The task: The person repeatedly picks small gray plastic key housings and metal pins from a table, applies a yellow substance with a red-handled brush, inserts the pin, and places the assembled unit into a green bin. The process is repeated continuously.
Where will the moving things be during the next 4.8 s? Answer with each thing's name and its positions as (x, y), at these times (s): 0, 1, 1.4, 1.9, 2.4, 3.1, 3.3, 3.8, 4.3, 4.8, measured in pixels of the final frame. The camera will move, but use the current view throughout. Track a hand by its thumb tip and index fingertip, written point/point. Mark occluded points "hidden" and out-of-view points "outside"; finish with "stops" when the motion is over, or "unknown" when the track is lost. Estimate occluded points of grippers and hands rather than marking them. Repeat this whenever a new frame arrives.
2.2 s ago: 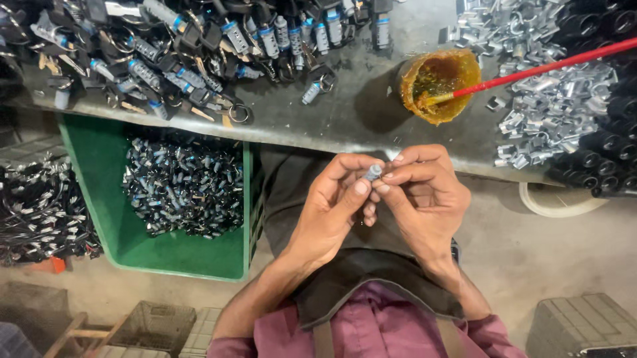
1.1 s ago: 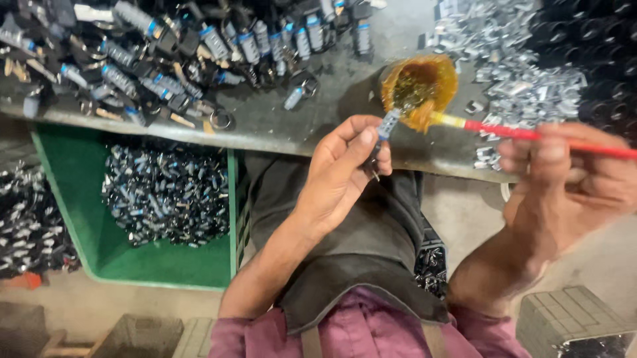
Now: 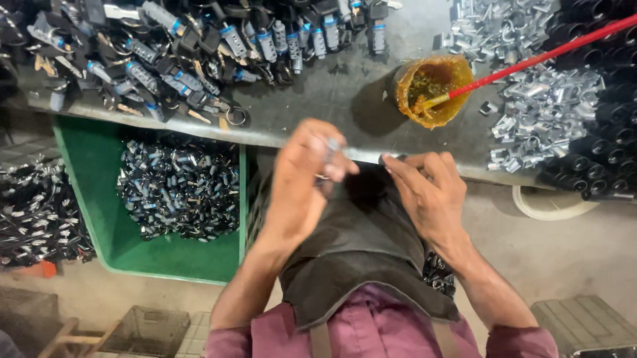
red-handled brush: (527, 64) (527, 64) (527, 64) (544, 108) (548, 132) (544, 120) (544, 120) (544, 120) (544, 120) (547, 155)
gray key housing with key: (329, 154) (379, 184) (383, 200) (385, 156) (398, 133) hidden hidden hidden hidden hidden
gray key housing with key: (378, 36) (378, 36) (378, 36) (378, 36) (378, 36) (352, 99) (341, 126) (373, 181) (371, 180) (399, 129)
left hand: (323, 142)/(334, 140) (359, 183)/(381, 175) (366, 188)/(387, 187) (370, 165)/(375, 152) (374, 138)/(393, 134) (384, 29)/(391, 17) (342, 115)/(369, 110) (362, 189)/(374, 176) (354, 189)/(366, 170) (377, 135)/(394, 131)
right hand: (390, 172)/(388, 156) (391, 188)/(402, 186) (398, 206)/(430, 169) (551, 111)/(552, 107) (561, 142)/(553, 137) (391, 172)/(393, 155) (394, 186)/(396, 175) (379, 193)/(390, 187) (469, 160)/(509, 121) (547, 154)/(545, 143)

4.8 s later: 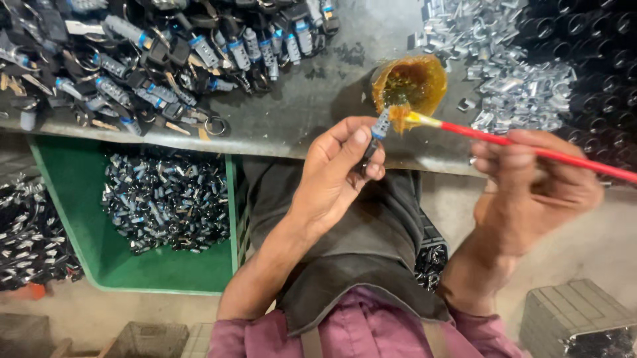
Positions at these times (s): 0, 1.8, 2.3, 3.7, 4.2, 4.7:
red-handled brush: (523, 148) (479, 105) stops
gray key housing with key: hidden (234, 178) (299, 121) hidden (318, 106) (294, 123)
left hand: (358, 136)/(375, 131) (248, 141)/(261, 147) (312, 91)/(302, 90) (328, 97)/(307, 102) (331, 103)/(314, 102) (303, 120)/(300, 103)

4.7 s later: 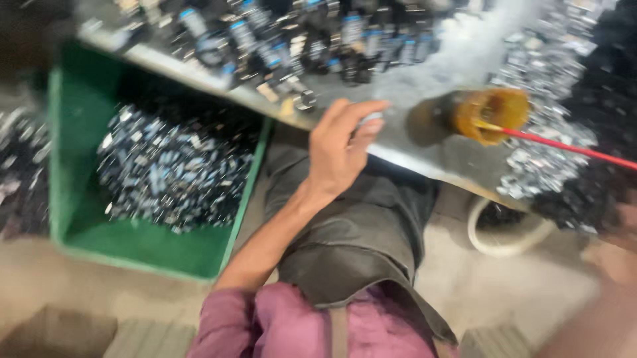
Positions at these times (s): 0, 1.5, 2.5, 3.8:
gray key housing with key: (370, 120) (359, 122) (348, 110) (358, 128)
bunch of small metal pins: hidden (411, 158) (391, 144) (405, 144)
left hand: (379, 120)/(383, 104) (370, 118)/(368, 104) (357, 107)/(355, 91) (368, 123)/(366, 110)

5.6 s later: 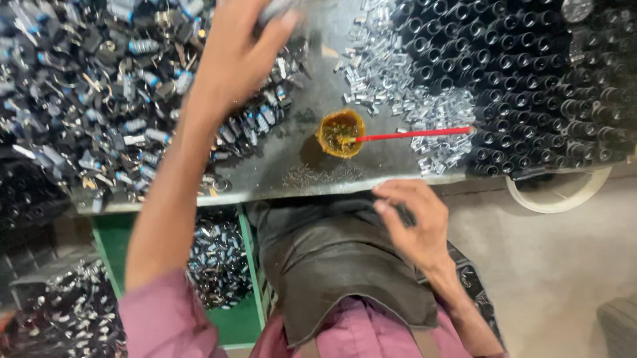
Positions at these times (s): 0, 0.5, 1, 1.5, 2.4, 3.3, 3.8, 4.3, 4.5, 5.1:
gray key housing with key: (279, 10) (293, 214) (289, 215) (195, 255) (279, 218) (302, 205) (310, 206) (337, 193) (335, 186) (305, 184)
left hand: (298, 25)/(297, 30) (300, 213)/(315, 202) (301, 218)/(310, 213) (207, 254)/(205, 244) (296, 214)/(297, 215) (300, 213)/(306, 201) (305, 213)/(314, 201) (323, 203)/(335, 190) (322, 193)/(338, 189) (295, 195)/(306, 184)
right hand: (377, 204)/(379, 187) (307, 242)/(300, 188) (306, 249)/(305, 196) (322, 227)/(315, 201) (310, 218)/(313, 209) (313, 207)/(319, 202) (320, 207)/(326, 203) (345, 197)/(350, 181) (338, 186)/(346, 169) (336, 203)/(332, 196)

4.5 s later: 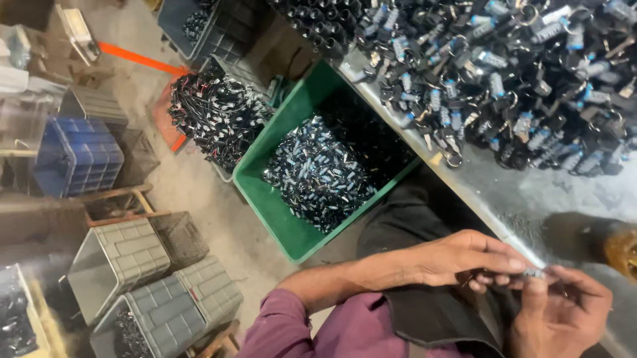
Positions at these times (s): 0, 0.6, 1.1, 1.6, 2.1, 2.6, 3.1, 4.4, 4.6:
gray key housing with key: (532, 272) (519, 244) (477, 265) (483, 286) (479, 293) (478, 299) (479, 304) hidden hidden
left hand: (517, 264)/(530, 277) (500, 241)/(513, 242) (474, 265)/(481, 259) (482, 287)/(487, 277) (476, 293)/(486, 287) (473, 297)/(483, 293) (472, 298)/(481, 300) unknown
right hand: (535, 275)/(564, 275) (499, 277)/(506, 270) (488, 300)/(482, 278) (492, 302)/(486, 295) (487, 316)/(478, 303) (484, 331)/(476, 316) (494, 335)/(478, 322) (509, 281)/(513, 287) (510, 289)/(522, 292)

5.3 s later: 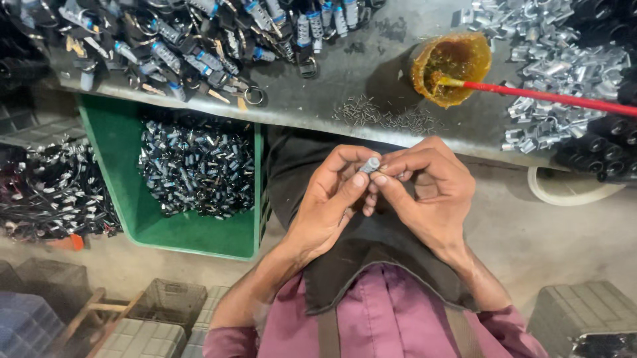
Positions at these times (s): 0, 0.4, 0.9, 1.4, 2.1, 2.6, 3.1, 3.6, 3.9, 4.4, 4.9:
red-handled brush: (542, 96) (542, 96) (542, 96) (561, 103) (527, 104) stops
gray key housing with key: (368, 167) (372, 172) (373, 173) (399, 138) hidden hidden hidden hidden hidden hidden hidden
gray key housing with key: hidden hidden hidden hidden hidden hidden (286, 98) (330, 154) (319, 105) (341, 150) (361, 161)
left hand: (363, 177)/(372, 161) (361, 179)/(375, 167) (362, 183)/(373, 165) (377, 145)/(387, 133) (308, 167)/(300, 153) (322, 38)/(300, 35) (299, 126)/(300, 103) (348, 161)/(346, 161) (327, 111)/(320, 106) (341, 160)/(344, 144) (351, 171)/(345, 164)
right hand: (380, 176)/(390, 168) (382, 181)/(396, 169) (384, 183)/(396, 182) (523, 112)/(550, 95) (477, 132)/(481, 114) (335, 135)/(334, 108) (338, 141)/(338, 132) (363, 167)/(368, 156) (356, 136)/(362, 132) (355, 160)/(364, 154) (367, 170)/(381, 165)

